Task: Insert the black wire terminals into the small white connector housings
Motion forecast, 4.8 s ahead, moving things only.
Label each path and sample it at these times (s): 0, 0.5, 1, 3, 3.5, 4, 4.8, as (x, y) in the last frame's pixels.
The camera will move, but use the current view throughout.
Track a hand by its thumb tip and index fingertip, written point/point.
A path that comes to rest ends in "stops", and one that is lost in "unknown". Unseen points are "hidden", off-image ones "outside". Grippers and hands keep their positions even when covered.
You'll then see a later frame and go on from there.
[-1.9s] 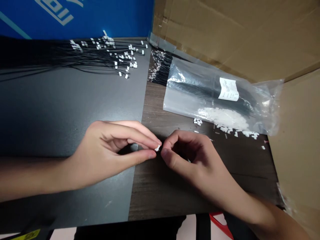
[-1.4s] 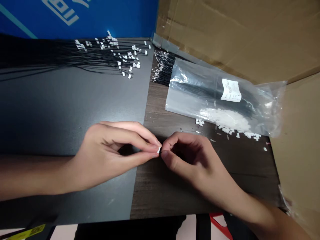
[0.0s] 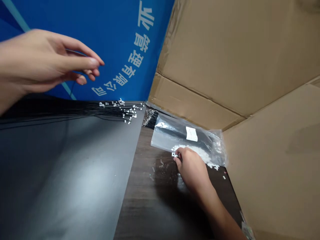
thin black wire: hidden hidden hidden hidden (151, 178) (160, 171) (189, 187)
left hand: (101, 62)/(102, 65) (137, 120)/(134, 120) (151, 124)/(150, 120) unknown
right hand: (178, 157)/(175, 158) (177, 156)/(176, 161) (178, 155)/(177, 161) (191, 153)/(186, 150) (192, 152)/(186, 150) (186, 154)/(181, 155) (146, 172)/(143, 172)

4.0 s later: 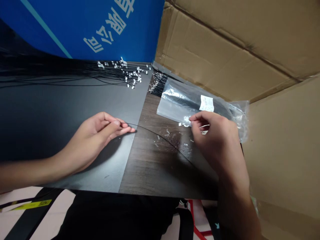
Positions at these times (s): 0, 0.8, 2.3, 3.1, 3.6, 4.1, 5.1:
thin black wire: (162, 138) (194, 154) (190, 156) (190, 156) (149, 133) (149, 135) (149, 136)
left hand: (131, 123)/(119, 127) (149, 136)/(148, 133) (147, 138)/(144, 140) (148, 141)/(146, 138) (148, 139)/(150, 136) (148, 140)/(152, 132) (147, 137)/(154, 131)
right hand: (195, 123)/(188, 124) (147, 136)/(142, 136) (147, 137)/(147, 138) (146, 137)/(146, 141) (141, 139)/(149, 140) (146, 136)/(150, 142) (149, 138)/(151, 143)

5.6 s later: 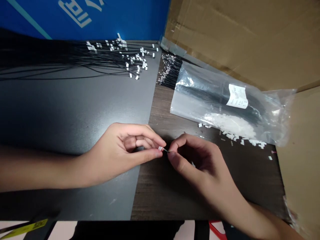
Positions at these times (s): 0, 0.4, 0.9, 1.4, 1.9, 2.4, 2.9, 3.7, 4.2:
left hand: (164, 156)/(166, 149) (160, 156)/(154, 157) (163, 154)/(166, 150) (165, 156)/(162, 153) (165, 157)/(165, 152) (162, 156)/(163, 153) (161, 155)/(163, 156) (163, 156)/(168, 153) (161, 154)/(168, 156)
right hand: (166, 155)/(170, 163) (167, 153)/(171, 162) (167, 153)/(172, 161) (168, 155)/(171, 163) (169, 158)/(170, 164) (168, 162)/(170, 167) (168, 161)/(170, 168) (165, 157)/(166, 163) (163, 161)/(166, 164)

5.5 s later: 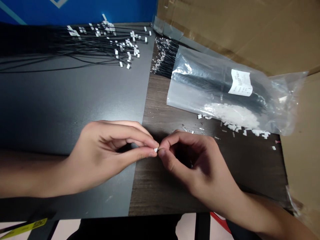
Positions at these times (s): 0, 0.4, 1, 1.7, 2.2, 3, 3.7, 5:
thin black wire: (161, 149) (161, 149) (160, 150) (160, 154) (161, 150) (152, 133) hidden hidden
small white connector housing: (155, 150) (156, 149) (155, 150) (156, 156) (155, 151) (117, 43) hidden hidden
left hand: (157, 148)/(160, 153) (155, 148)/(162, 153) (152, 149)/(162, 153) (155, 153)/(160, 159) (152, 150)/(157, 156) (123, 32)/(117, 51) outside (154, 53)/(148, 56)
right hand: (155, 157)/(158, 160) (156, 159)/(161, 161) (152, 162)/(159, 164) (158, 162)/(159, 167) (157, 159)/(158, 164) (157, 147)/(145, 149) (196, 120)/(190, 120) (197, 119)/(199, 123)

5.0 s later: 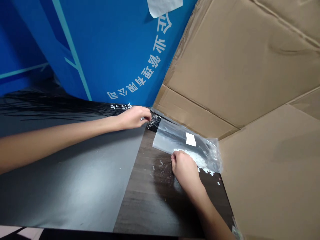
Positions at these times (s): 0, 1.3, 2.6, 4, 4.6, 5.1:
thin black wire: hidden hidden hidden (140, 149) (133, 143) (133, 143)
left hand: (152, 122)/(148, 122) (156, 115)/(153, 116) (139, 179)/(140, 183) (139, 179)/(139, 179) (141, 172)/(140, 176) (140, 170)/(139, 171)
right hand: (172, 158)/(174, 162) (174, 158)/(174, 162) (144, 182)/(138, 186) (140, 177)/(138, 179) unknown

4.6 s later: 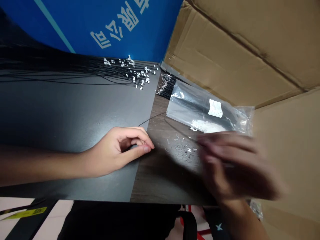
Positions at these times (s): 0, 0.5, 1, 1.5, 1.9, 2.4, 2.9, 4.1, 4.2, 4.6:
thin black wire: hidden hidden hidden (213, 158) (210, 158) (207, 157) (208, 154) (210, 146) (209, 144) (206, 143)
small white connector housing: hidden hidden (148, 145) (148, 143) (149, 144) (150, 145) (151, 146) (156, 146) stops
left hand: (152, 149)/(151, 153) (150, 146)/(150, 147) (152, 150)/(149, 147) (151, 148)/(149, 147) (151, 150)/(150, 148) (150, 147)/(152, 151) (153, 148)/(154, 149) (156, 147)/(158, 150) (156, 147)/(159, 148) (156, 147)/(161, 144)

